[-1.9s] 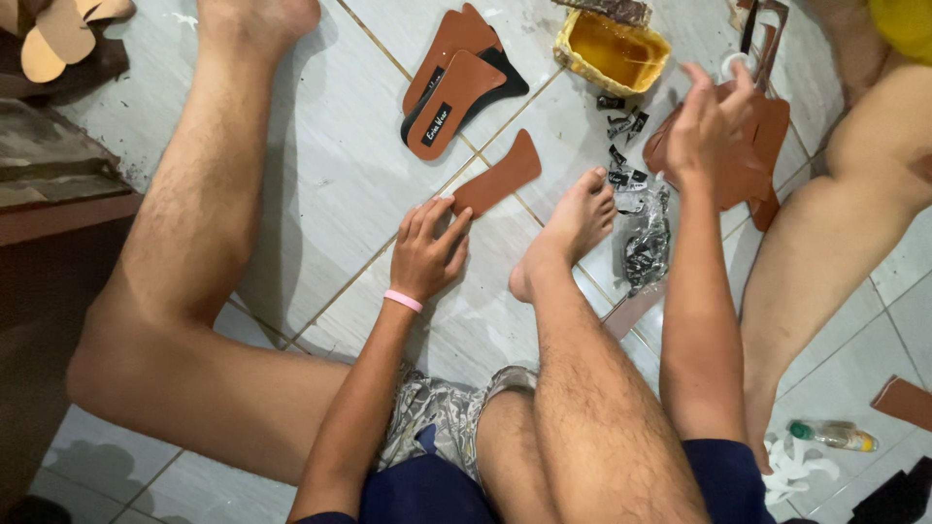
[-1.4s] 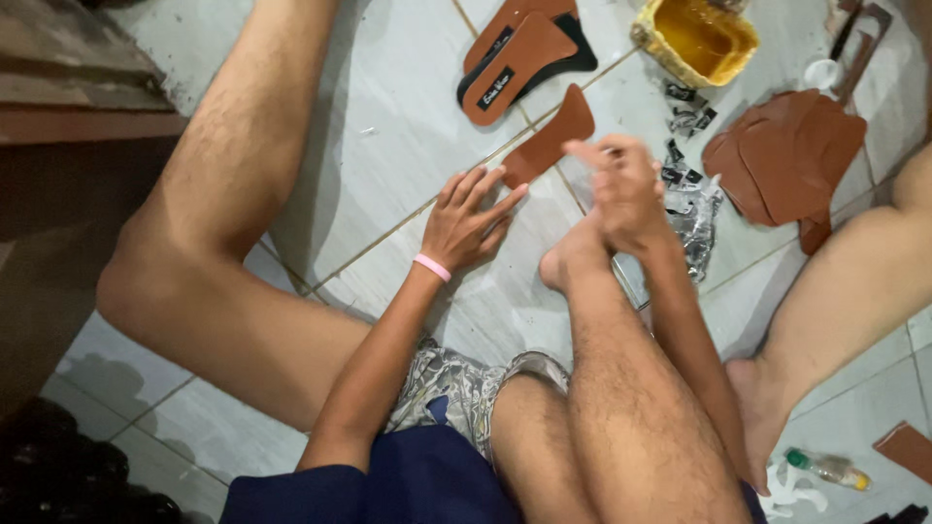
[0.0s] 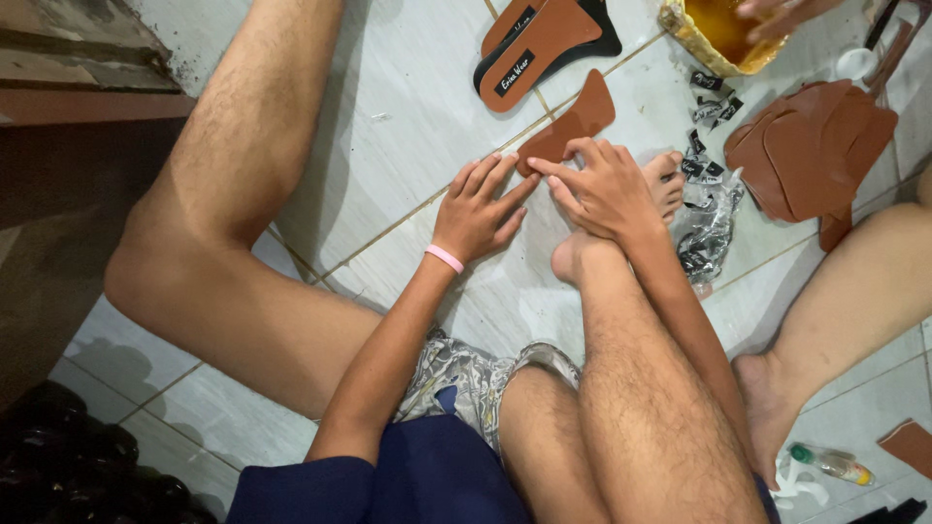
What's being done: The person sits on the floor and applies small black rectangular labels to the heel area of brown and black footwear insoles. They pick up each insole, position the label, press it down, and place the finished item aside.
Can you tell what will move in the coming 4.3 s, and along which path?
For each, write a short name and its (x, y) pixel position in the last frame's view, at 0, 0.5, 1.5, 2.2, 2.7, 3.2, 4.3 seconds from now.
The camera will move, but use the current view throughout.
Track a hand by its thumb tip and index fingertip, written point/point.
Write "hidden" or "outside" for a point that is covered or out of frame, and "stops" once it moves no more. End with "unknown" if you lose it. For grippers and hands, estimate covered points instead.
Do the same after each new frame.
left hand: (522, 208)/(537, 174) (521, 208)/(537, 175) (520, 207)/(536, 175) (520, 207)/(536, 175) (520, 207)/(535, 175) (519, 206)/(535, 175) (576, 330)/(592, 313)
right hand: (555, 183)/(535, 158) (556, 183)/(536, 157) (555, 178)/(537, 155) (572, 163)/(558, 137) (562, 173)/(545, 148) (562, 171)/(547, 147) (712, 157)/(750, 139)

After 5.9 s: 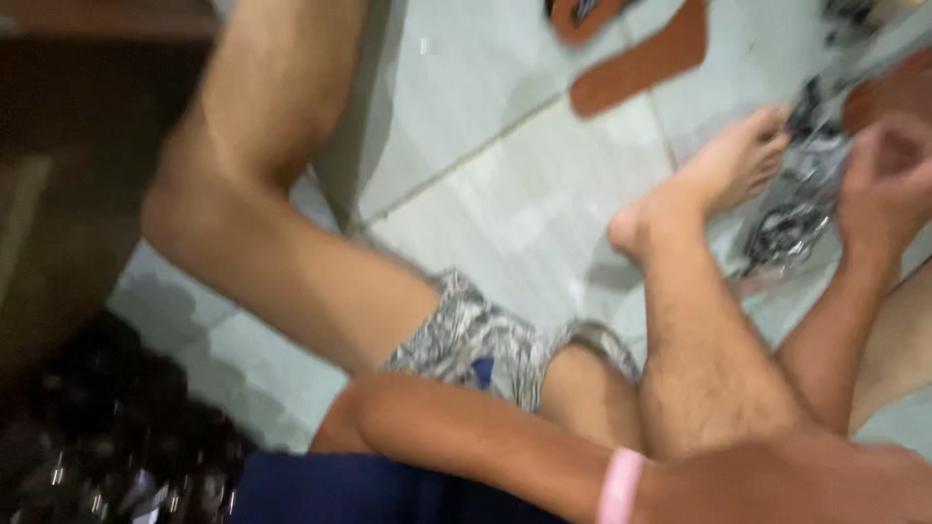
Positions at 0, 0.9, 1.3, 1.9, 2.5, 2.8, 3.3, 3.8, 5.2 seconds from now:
small black label with white lettering: hidden (826, 172) (859, 176) (698, 149) (628, 95) (623, 90) (623, 86) stops
clear plastic bag of black labels: (797, 211) (815, 176) stops
right hand: (867, 140)/(899, 113) (804, 170)/(867, 132) (875, 173)/(918, 139) (709, 146)/(746, 113) (638, 92)/(668, 52) (636, 88)/(664, 49) (634, 81)/(661, 44) (637, 79)/(665, 45) (658, 61)/(682, 32)

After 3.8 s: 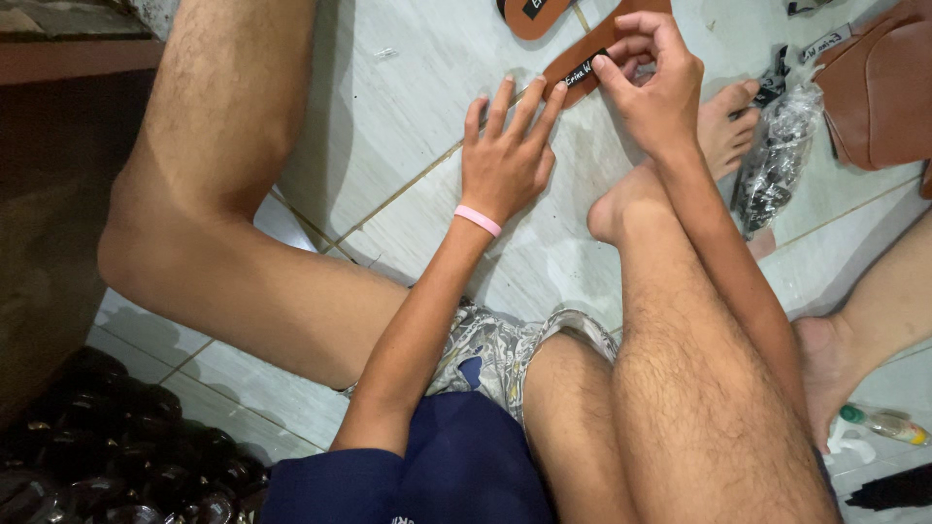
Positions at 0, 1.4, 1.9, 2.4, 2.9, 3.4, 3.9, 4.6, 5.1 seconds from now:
right hand: (599, 59)/(624, 22) (619, 38)/(640, 7) (604, 47)/(644, 5) (599, 52)/(638, 8) (594, 58)/(641, 1) (586, 60)/outside (604, 41)/outside (582, 63)/outside (574, 71)/outside

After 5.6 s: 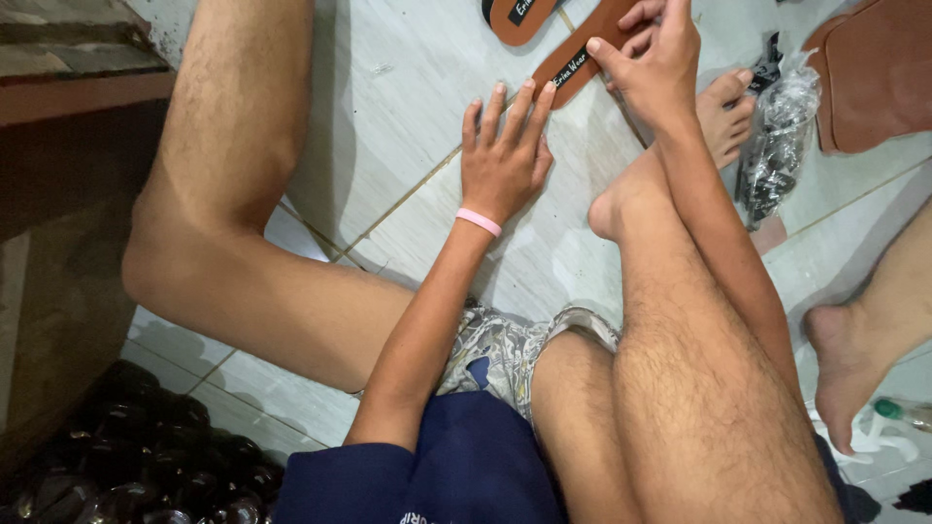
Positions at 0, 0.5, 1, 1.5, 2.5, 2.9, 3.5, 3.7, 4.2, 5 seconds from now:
brown insole: (585, 48) (585, 48) (585, 48) (566, 52) (575, 74) (579, 73) (583, 41) (542, 8) outside outside
small black label with white lettering: (571, 67) (571, 67) (571, 67) (571, 67) (552, 95) (557, 95) (562, 62) (541, 6) outside outside
left hand: (538, 136)/(548, 86) (533, 139)/(546, 90) (534, 137)/(549, 89) (529, 125)/(503, 77) (523, 113)/(510, 92) (527, 117)/(521, 98) (516, 80)/(507, 62) (505, 45)/(480, 19) (517, 139)/(509, 122) (603, 155)/(606, 131)
right hand: (595, 41)/(638, 9) (599, 36)/(629, 17) (586, 53)/(628, 26) (633, 24)/(660, 8) (614, 45)/(656, 6) (620, 40)/(662, 0) (645, 23)/outside (676, 10)/outside (767, 100)/(849, 65) (771, 161)/(867, 131)

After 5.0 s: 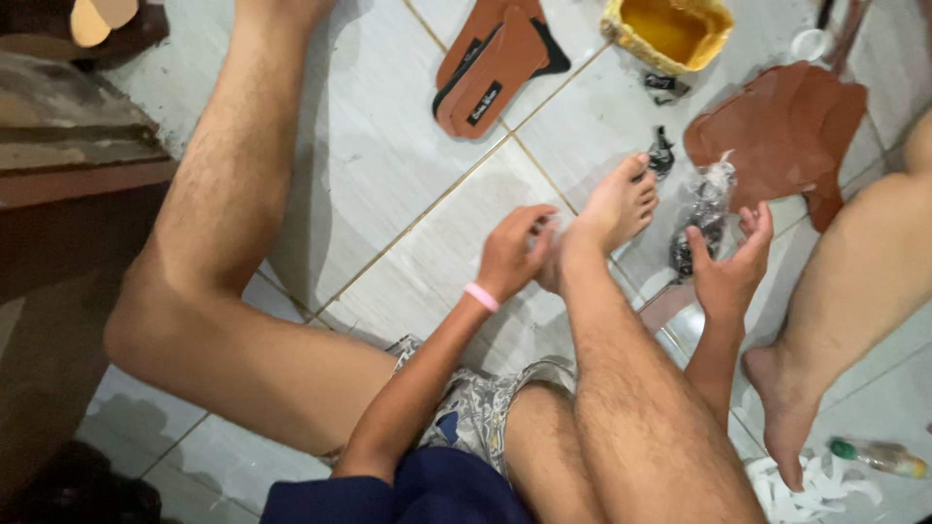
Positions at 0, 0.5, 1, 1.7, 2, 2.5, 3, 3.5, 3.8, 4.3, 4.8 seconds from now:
brown insole: hidden hidden (778, 154) (610, 175) (583, 155) (555, 145) stops
left hand: (552, 227)/(553, 208) (531, 214)/(532, 202) (539, 219)/(539, 207) (533, 223)/(542, 190) (543, 233)/(540, 189) (516, 242)/(524, 205) stops
right hand: (697, 230)/(766, 205) (723, 185)/(798, 154) (749, 185)/(819, 162) (665, 218)/(723, 194) (666, 182)/(712, 152) (681, 106)/(673, 77) (691, 66)/(682, 32) (694, 46)/(682, 28) (692, 37)/(678, 32) (766, 58)/(744, 31) (794, 95)/(791, 44)

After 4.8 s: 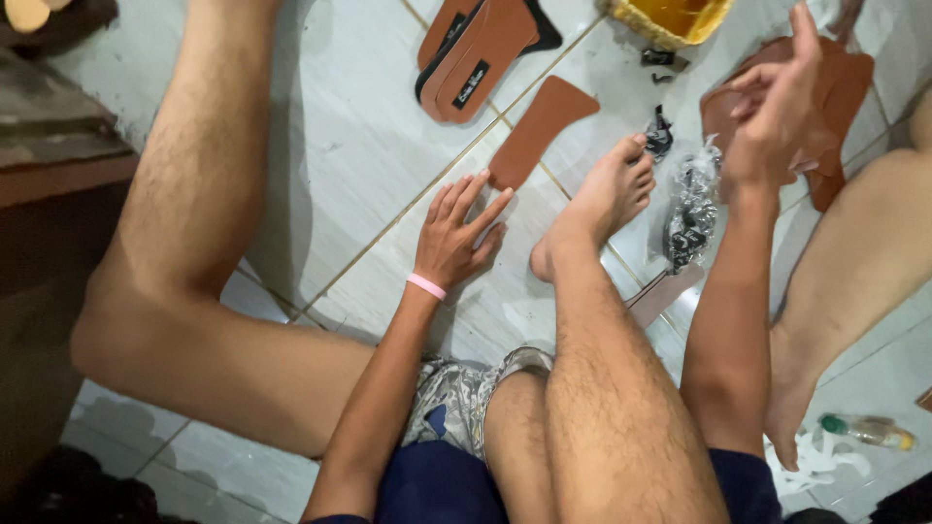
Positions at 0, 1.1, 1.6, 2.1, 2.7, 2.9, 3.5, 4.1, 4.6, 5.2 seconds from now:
right hand: (785, 67)/(783, 12) (552, 164)/(528, 149) (543, 178)/(515, 166) (539, 183)/(514, 173) (538, 182)/(515, 171) (549, 167)/(526, 151) (544, 170)/(519, 155) (540, 170)/(516, 156) (537, 180)/(511, 167) (546, 160)/(525, 147)

